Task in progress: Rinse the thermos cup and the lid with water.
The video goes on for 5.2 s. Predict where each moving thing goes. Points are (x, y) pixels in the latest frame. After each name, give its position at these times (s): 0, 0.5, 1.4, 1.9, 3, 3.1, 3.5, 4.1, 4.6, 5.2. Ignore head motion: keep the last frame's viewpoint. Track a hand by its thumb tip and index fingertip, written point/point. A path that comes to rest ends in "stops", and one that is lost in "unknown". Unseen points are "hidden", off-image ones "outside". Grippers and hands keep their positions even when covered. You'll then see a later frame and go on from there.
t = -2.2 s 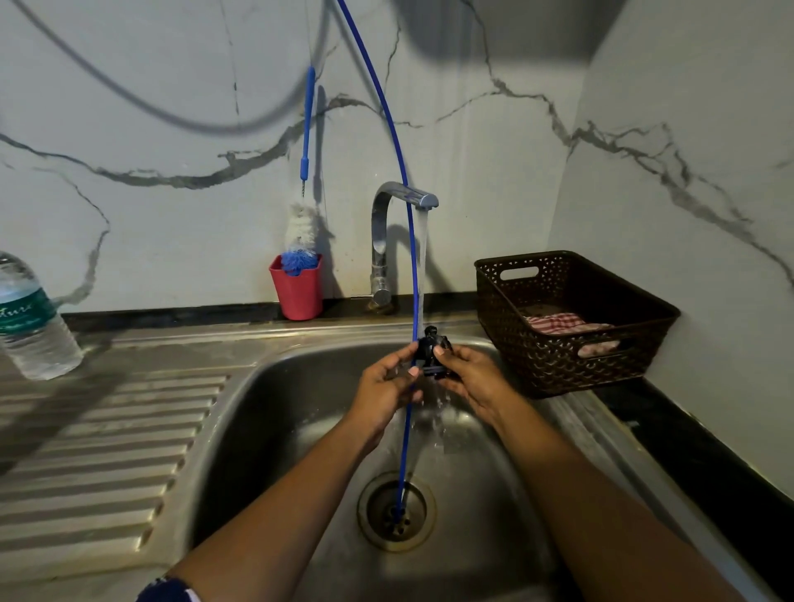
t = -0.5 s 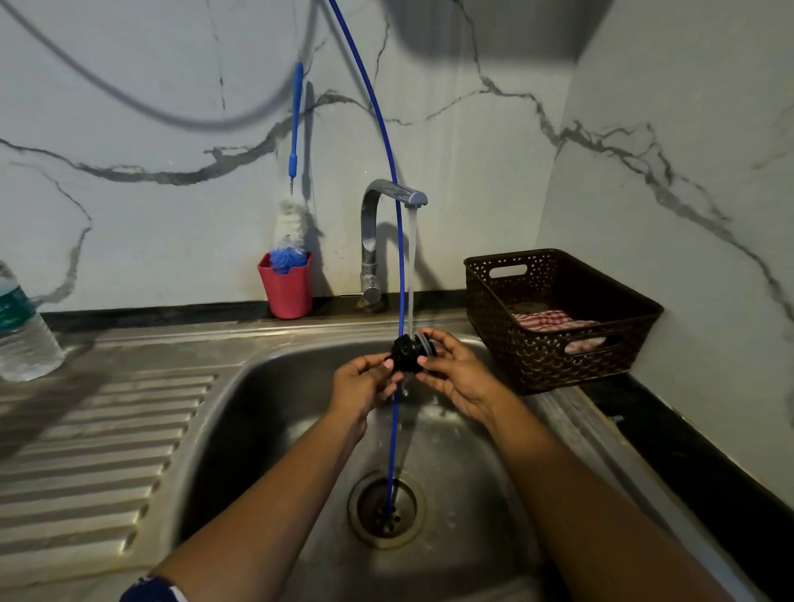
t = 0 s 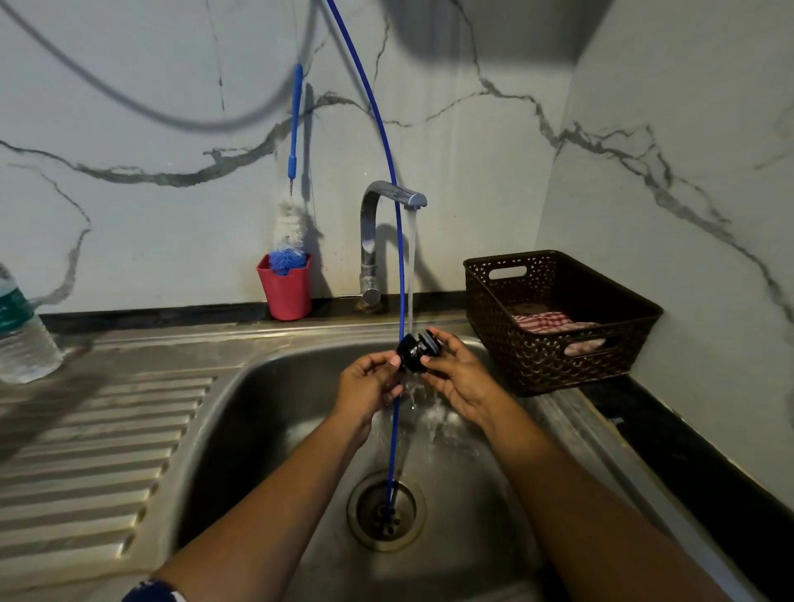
black thermos stopper lid: (417, 351) (407, 342) (405, 344) (419, 339) (403, 344) (404, 345) (411, 349) (413, 354) (397, 338) (343, 330)
left hand: (397, 360)/(398, 355) (394, 356)/(397, 354) (394, 356)/(390, 337) (396, 363)/(390, 329) (382, 363)/(390, 356) (381, 365)/(389, 353) (391, 366)/(397, 348) (402, 367)/(404, 344) (384, 335)/(393, 344) (342, 356)/(343, 323)
right hand: (418, 362)/(422, 328) (417, 339)/(421, 335) (413, 366)/(414, 331) (424, 356)/(423, 340) (403, 354)/(414, 329) (403, 361)/(414, 334) (417, 360)/(422, 339) (411, 369)/(418, 340) (396, 369)/(404, 321) (357, 366)/(355, 315)

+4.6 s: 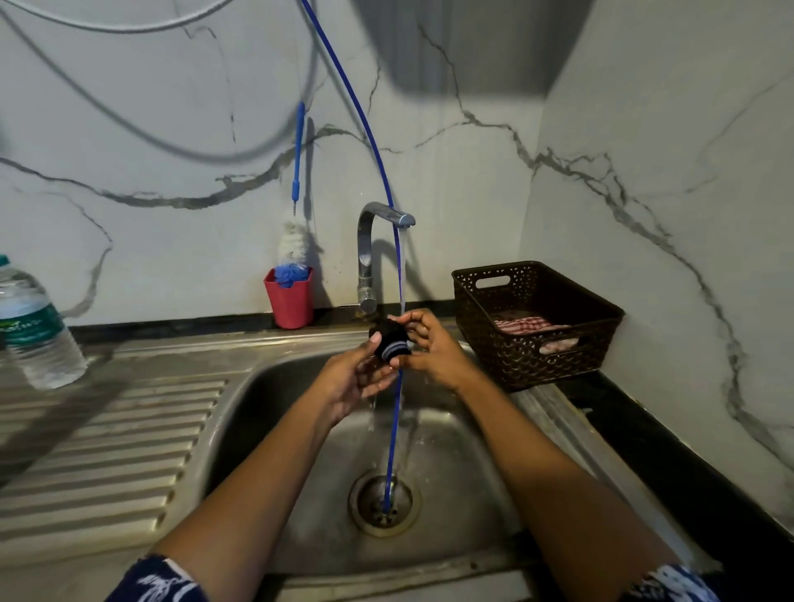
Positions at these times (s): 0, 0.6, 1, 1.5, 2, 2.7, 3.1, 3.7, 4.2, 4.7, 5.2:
black thermos stopper lid: (391, 341) (345, 331) (332, 380) (334, 386) (329, 382) (332, 377) (302, 370) outside outside outside outside
left hand: (380, 338)/(388, 346) (343, 355)/(344, 327) (329, 412)/(330, 374) (317, 411)/(322, 372) (312, 386)/(313, 386) (312, 385)/(313, 352) (280, 400)/(282, 369) outside outside outside (266, 416)/(242, 387)
right hand: (391, 369)/(397, 326) (356, 364)/(353, 320) (341, 412)/(338, 361) (335, 425)/(338, 367) (353, 403)/(337, 365) (311, 398)/(320, 341) (286, 405)/(301, 349) (110, 458)/(135, 401) (113, 512)/(114, 487) (126, 509)/(127, 496) (347, 339)/(351, 316)

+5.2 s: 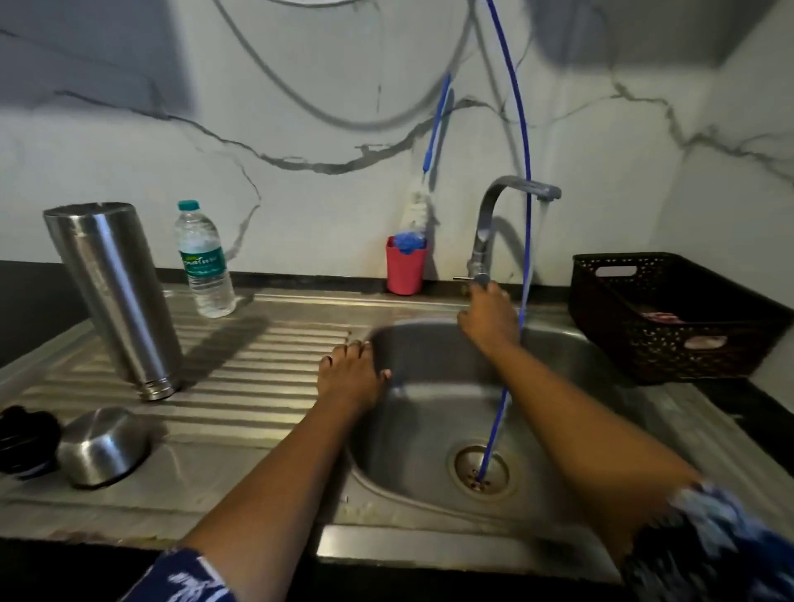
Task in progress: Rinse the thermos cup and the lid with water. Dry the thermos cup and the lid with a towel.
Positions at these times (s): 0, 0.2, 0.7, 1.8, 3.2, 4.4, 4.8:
stainless steel thermos bottle: (119, 298) (119, 298) (119, 298) (119, 298) (119, 298) (144, 303) (330, 253)
red and white checked towel: (664, 318) (664, 318) (664, 318) (646, 322) (530, 314) (315, 351) (468, 301)
left hand: (389, 368)/(367, 340) (389, 370)/(364, 333) (391, 370)/(366, 333) (645, 322)/(639, 314) (510, 282)/(513, 278) (167, 226)/(82, 191) (271, 183)/(251, 202)
right hand: (468, 308)/(471, 287) (473, 283)/(475, 264) (474, 262)/(482, 269) (674, 320)/(643, 303) (553, 288)/(543, 279) (320, 339)/(313, 333) (482, 275)/(462, 277)

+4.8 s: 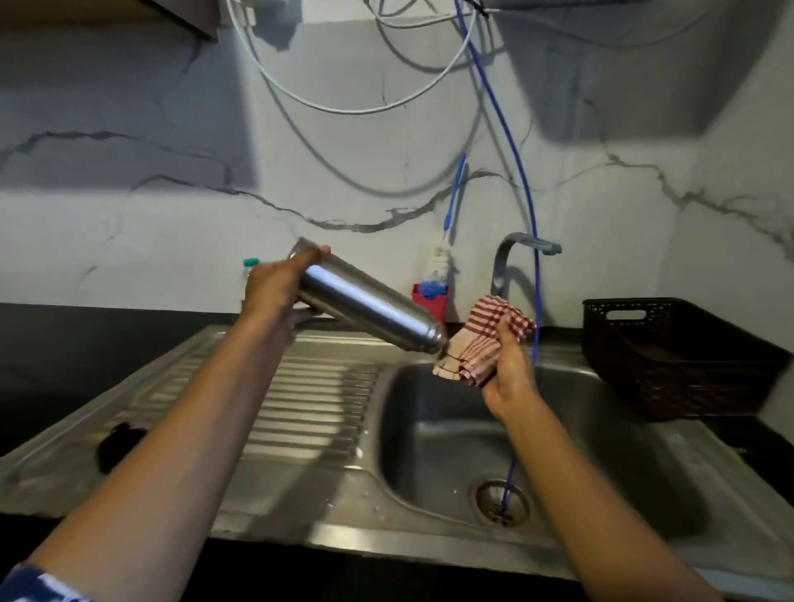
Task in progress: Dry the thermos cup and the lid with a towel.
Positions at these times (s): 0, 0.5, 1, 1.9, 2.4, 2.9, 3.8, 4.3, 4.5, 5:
stainless steel thermos bottle: (368, 302) (488, 360) (510, 372) (494, 352) (508, 360) (502, 358) (535, 358) (561, 368) (555, 380) (554, 400)
red and white checked towel: (483, 340) (557, 336) (578, 334) (553, 326) (578, 349) (584, 353) (599, 342) (611, 334) (588, 341) (567, 353)
left hand: (327, 251)/(310, 263) (429, 336)/(427, 354) (445, 356)/(439, 369) (433, 347)/(431, 359) (435, 352)/(435, 358) (437, 346)/(429, 348) (477, 365)/(483, 384) (502, 373)/(498, 391) (493, 366)/(482, 386) (549, 305)/(519, 289)
right hand: (494, 319)/(477, 320) (545, 351)/(547, 315) (580, 332)/(570, 316) (548, 352)/(536, 311) (584, 322)/(581, 308) (573, 323)/(570, 327) (584, 336)/(589, 316) (568, 340)/(590, 313) (548, 354)/(581, 318) (533, 370)/(564, 324)

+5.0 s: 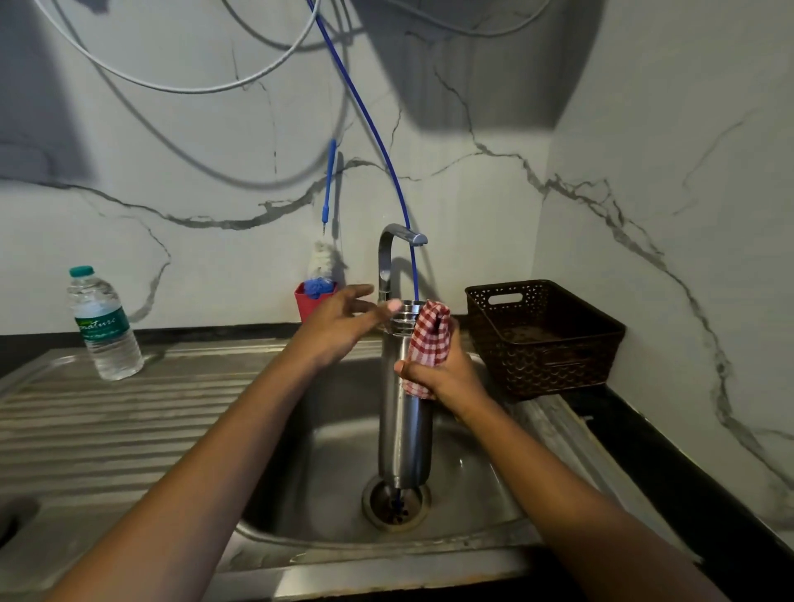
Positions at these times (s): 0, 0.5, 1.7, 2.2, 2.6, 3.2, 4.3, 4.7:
stainless steel thermos bottle: (406, 397) (404, 409) (374, 371) (399, 401) (406, 395) (449, 362) (440, 366) (410, 358)
red and white checked towel: (428, 345) (405, 350) (404, 387) (434, 411) (415, 377) (387, 354) (356, 345) (453, 367)
left hand: (395, 299)/(377, 283) (393, 325)/(391, 315) (336, 314)/(334, 316) (365, 340)/(371, 321) (379, 347)/(380, 320) (371, 361)/(368, 335) (346, 362)/(342, 318) (341, 359)/(334, 317)
right hand: (393, 367)/(427, 315) (373, 380)/(402, 309) (388, 436)/(400, 338) (405, 465)/(423, 363) (386, 417)/(416, 330) (388, 398)/(383, 323) (360, 390)/(351, 300) (444, 412)/(449, 323)

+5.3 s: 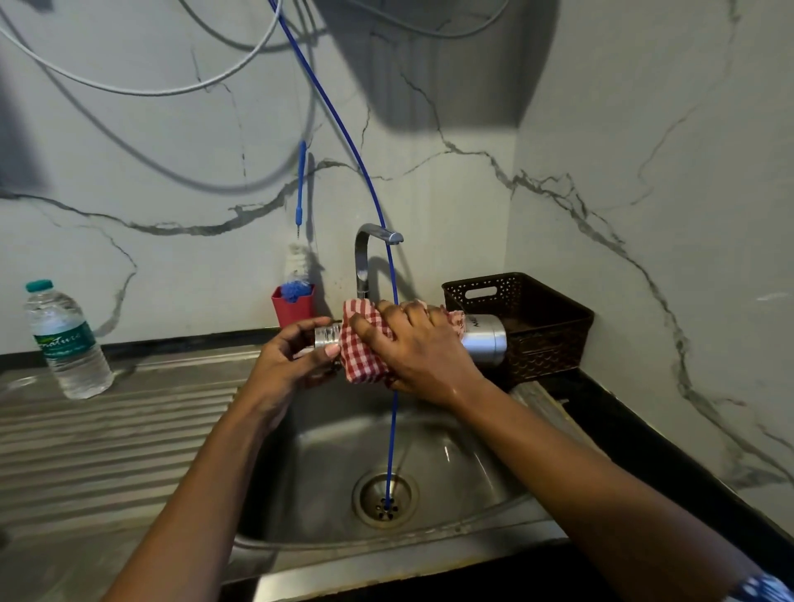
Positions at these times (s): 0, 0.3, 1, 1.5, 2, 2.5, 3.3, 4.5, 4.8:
stainless steel thermos bottle: (416, 340) (408, 331) (397, 358) (396, 366) (392, 355) (358, 348) (327, 358) (348, 327) (359, 345)
red and white checked towel: (365, 341) (361, 335) (359, 355) (353, 348) (487, 359) (434, 396) (401, 421) (421, 401) (378, 322)
left hand: (337, 350)/(333, 321) (327, 336)/(332, 328) (346, 370)/(335, 330) (336, 372)/(328, 328) (307, 358)/(309, 325) (309, 326)/(253, 277) (327, 335)/(297, 317) (369, 359)/(354, 339) (376, 363)/(358, 350)
right hand: (380, 375)/(362, 309) (369, 350)/(347, 310) (362, 398)/(349, 310) (352, 395)/(331, 315) (475, 342)/(445, 349) (423, 348)/(409, 363) (387, 374)/(377, 404) (403, 372)/(395, 382) (393, 351)/(363, 290)

